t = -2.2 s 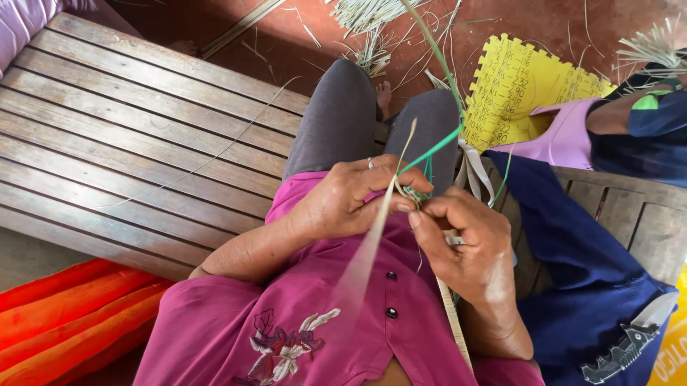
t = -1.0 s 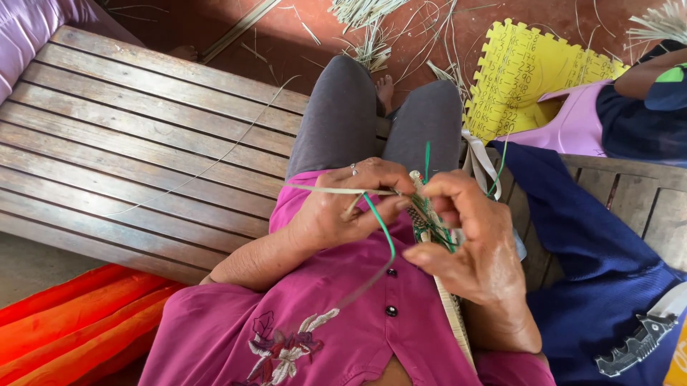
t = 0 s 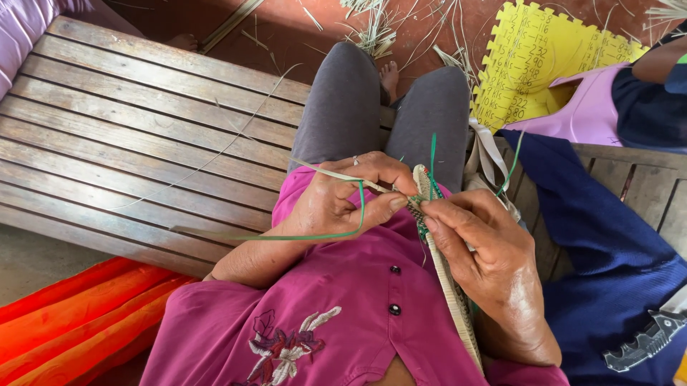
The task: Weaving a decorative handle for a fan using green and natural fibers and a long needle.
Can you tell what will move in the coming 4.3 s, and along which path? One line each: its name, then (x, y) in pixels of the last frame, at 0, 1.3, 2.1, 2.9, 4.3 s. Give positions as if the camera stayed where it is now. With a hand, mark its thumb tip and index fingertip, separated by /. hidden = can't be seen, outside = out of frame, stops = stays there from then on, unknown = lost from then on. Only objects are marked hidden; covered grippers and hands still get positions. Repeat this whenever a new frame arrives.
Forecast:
woven straw fan with green braided handle: (444, 268) (451, 281) (454, 283) (463, 284) (462, 277)
left hand: (408, 198)/(412, 195) (405, 209)/(419, 200) (405, 207)/(414, 208) (400, 214)/(411, 204) (407, 207)/(414, 196)
right hand: (431, 215)/(423, 207) (413, 220)/(422, 211) (415, 220)/(413, 209) (408, 221)/(427, 216) (406, 217)/(417, 201)

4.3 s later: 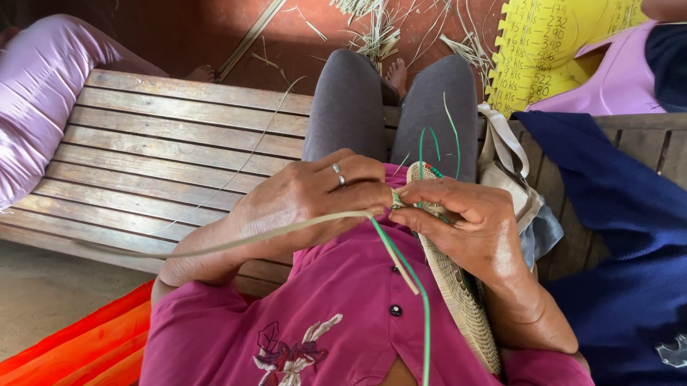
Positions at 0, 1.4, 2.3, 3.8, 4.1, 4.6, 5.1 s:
woven straw fan with green braided handle: (449, 273) (430, 280) (421, 271) (428, 258) (431, 236) (395, 138) (369, 209)
left hand: (380, 208)/(387, 196) (385, 212)/(407, 192) (399, 194)/(409, 184) (398, 188)/(411, 170) (399, 138)/(401, 122) (286, 27)/outside (265, 122)/(313, 80)
right hand: (393, 217)/(403, 199) (402, 205)/(405, 204) (402, 205)/(407, 205) (411, 202)/(413, 200) (392, 171)/(390, 171) (551, 148)/(568, 133) (358, 181)/(362, 168)

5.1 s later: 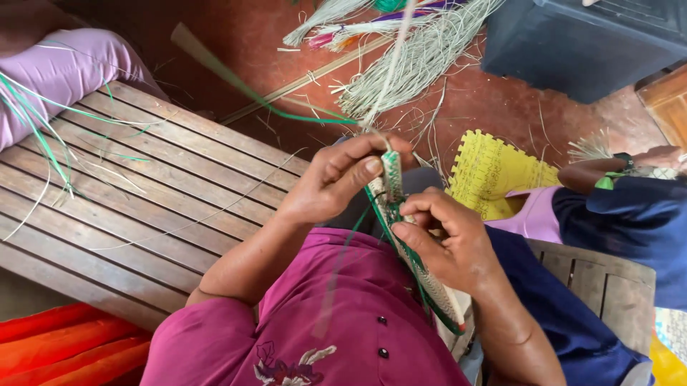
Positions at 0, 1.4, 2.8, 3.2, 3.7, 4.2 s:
woven straw fan with green braided handle: (413, 244) (415, 293) stops
left hand: (377, 164)/(406, 150) (389, 239)/(401, 230) (383, 244)/(400, 232) (386, 244)/(398, 234) (382, 235)/(398, 230) (383, 232)/(400, 230)
right hand: (397, 227)/(402, 218) (404, 253)/(402, 241) (401, 255)/(400, 242) (401, 251)/(393, 236) (406, 254)/(395, 234) (408, 255)/(396, 233)

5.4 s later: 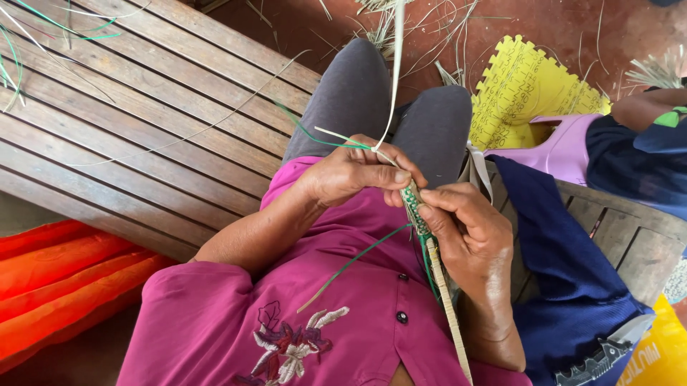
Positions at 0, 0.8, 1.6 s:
woven straw fan with green braided handle: (435, 263) (433, 267) (449, 267)
left hand: (411, 180)/(421, 177) (408, 165)/(402, 152) (410, 181)/(426, 167)
right hand: (421, 206)/(420, 195) (414, 202)/(419, 192) (434, 210)/(426, 213)

